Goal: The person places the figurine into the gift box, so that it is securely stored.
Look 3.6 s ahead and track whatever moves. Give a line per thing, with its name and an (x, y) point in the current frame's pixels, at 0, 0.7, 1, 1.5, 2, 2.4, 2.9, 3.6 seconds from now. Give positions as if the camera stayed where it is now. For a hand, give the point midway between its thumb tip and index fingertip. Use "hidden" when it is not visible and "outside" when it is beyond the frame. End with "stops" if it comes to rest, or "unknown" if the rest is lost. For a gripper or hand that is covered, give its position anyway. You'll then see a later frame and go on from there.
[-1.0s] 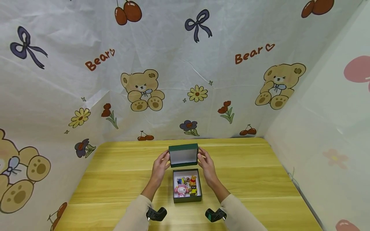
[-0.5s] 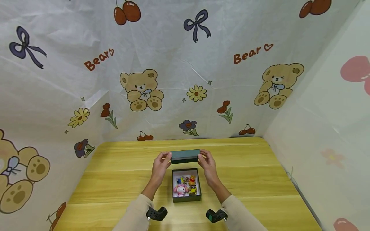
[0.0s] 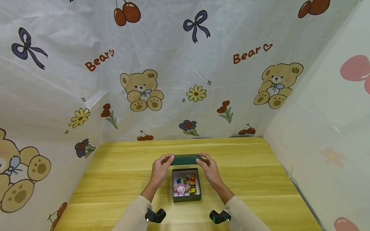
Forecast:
dark green gift box lid: (186, 159) (186, 165) (186, 168) (187, 172) (187, 175) (187, 178) (186, 180) (186, 181)
left hand: (176, 157) (179, 167) (181, 173) (182, 178) (183, 186) (183, 189) (183, 191) (183, 194)
right hand: (199, 158) (198, 167) (199, 173) (199, 179) (198, 185) (198, 188) (197, 191) (197, 194)

